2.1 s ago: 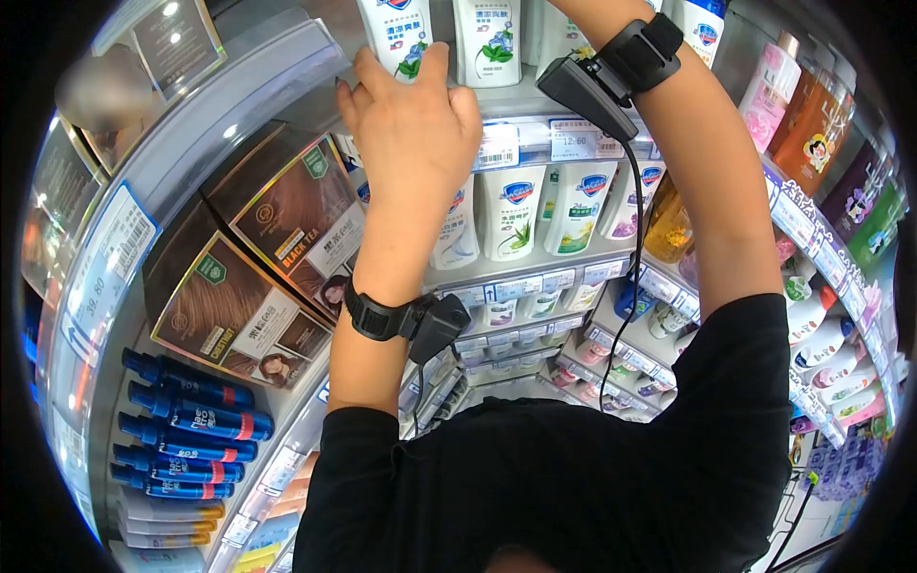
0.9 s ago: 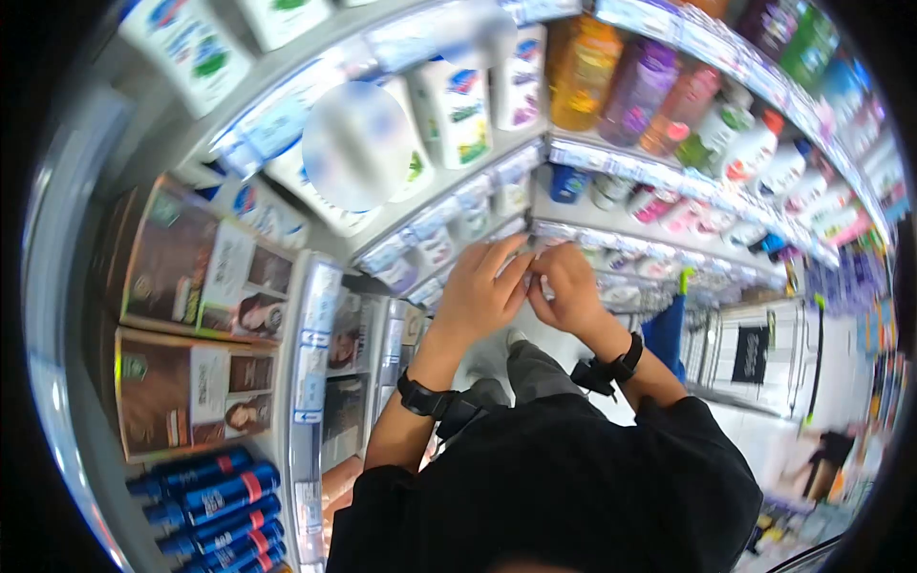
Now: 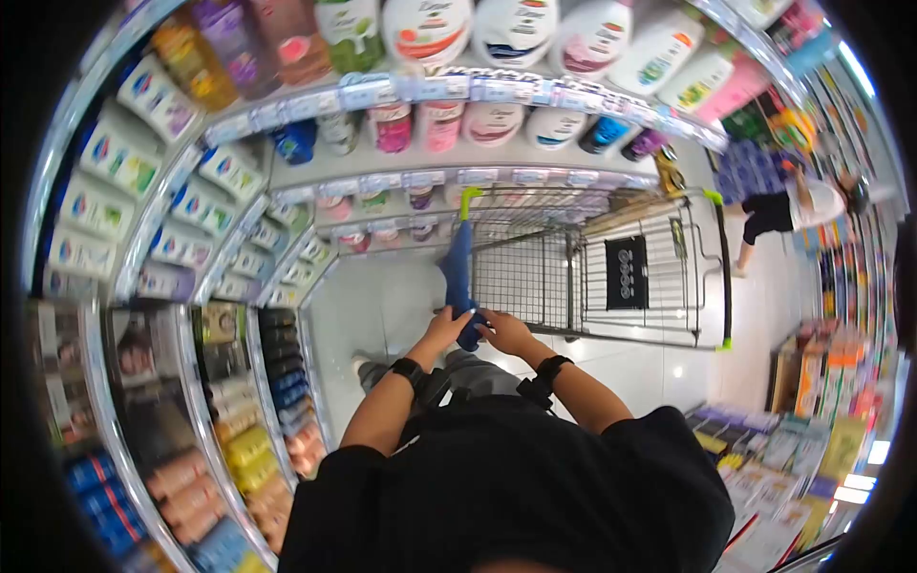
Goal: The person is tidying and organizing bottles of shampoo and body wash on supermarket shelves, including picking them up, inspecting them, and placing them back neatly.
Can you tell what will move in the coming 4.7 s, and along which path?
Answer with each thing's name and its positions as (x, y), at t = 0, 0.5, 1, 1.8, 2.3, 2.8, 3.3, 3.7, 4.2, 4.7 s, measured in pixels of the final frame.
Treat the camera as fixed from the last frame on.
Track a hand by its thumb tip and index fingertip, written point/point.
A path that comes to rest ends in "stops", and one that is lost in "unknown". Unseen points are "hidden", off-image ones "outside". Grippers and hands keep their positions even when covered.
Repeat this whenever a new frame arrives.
shopping cart with blue handle: (587, 268) (498, 439) (474, 555) (509, 563) outside outside outside (599, 544) (668, 512) (651, 513)
left hand: (469, 313)/(455, 310) (457, 340)/(451, 345) (435, 425)/(439, 428) (417, 487)/(400, 483) (422, 522)/(407, 521) (455, 552)/(447, 553) (520, 540)/(516, 542) (582, 500)/(579, 504) (652, 444)/(649, 448) (645, 426)/(650, 428)
right hand: (479, 329)/(479, 313) (457, 348)/(471, 331) (441, 397)/(455, 376) (504, 468)/(489, 458) (545, 446)/(537, 428) (533, 470)/(525, 454) (538, 441)/(530, 431) (544, 401)/(529, 405) (610, 410)/(600, 416) (591, 410)/(584, 417)

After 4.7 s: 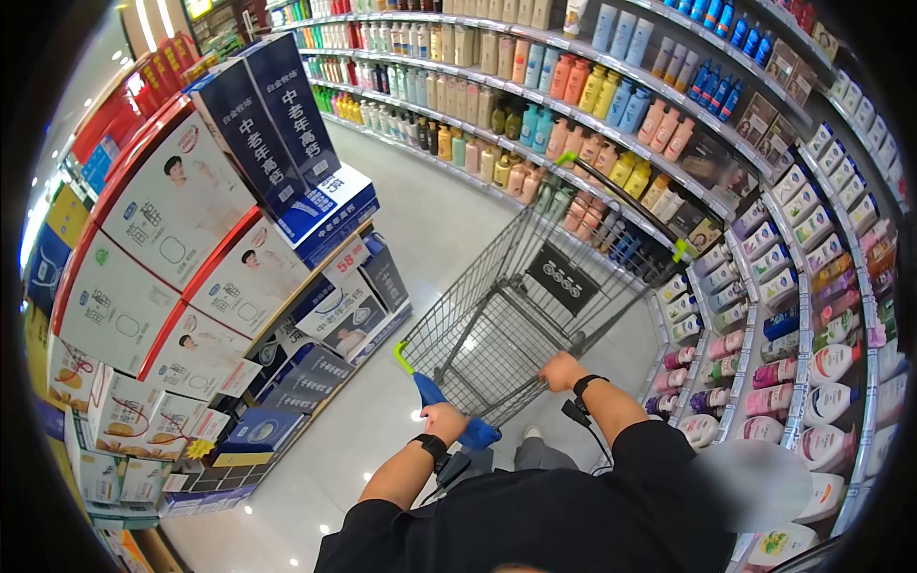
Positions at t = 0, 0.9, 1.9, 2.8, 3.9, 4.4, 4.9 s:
shopping cart with blue handle: (523, 308) (551, 243) (503, 159) (495, 131) stops
left hand: (468, 421)/(443, 427) (569, 369)/(562, 358) (580, 230)/(575, 230) (563, 186)/(556, 189) (575, 149)/(564, 138) (658, 48)/(661, 31) (677, 52)/(684, 45)
right hand: (552, 387)/(544, 379) (586, 366)/(587, 357) (593, 222)/(592, 216) (573, 172)/(566, 165) (586, 166)/(579, 153) (653, 194)/(654, 193) (686, 143)/(690, 138)

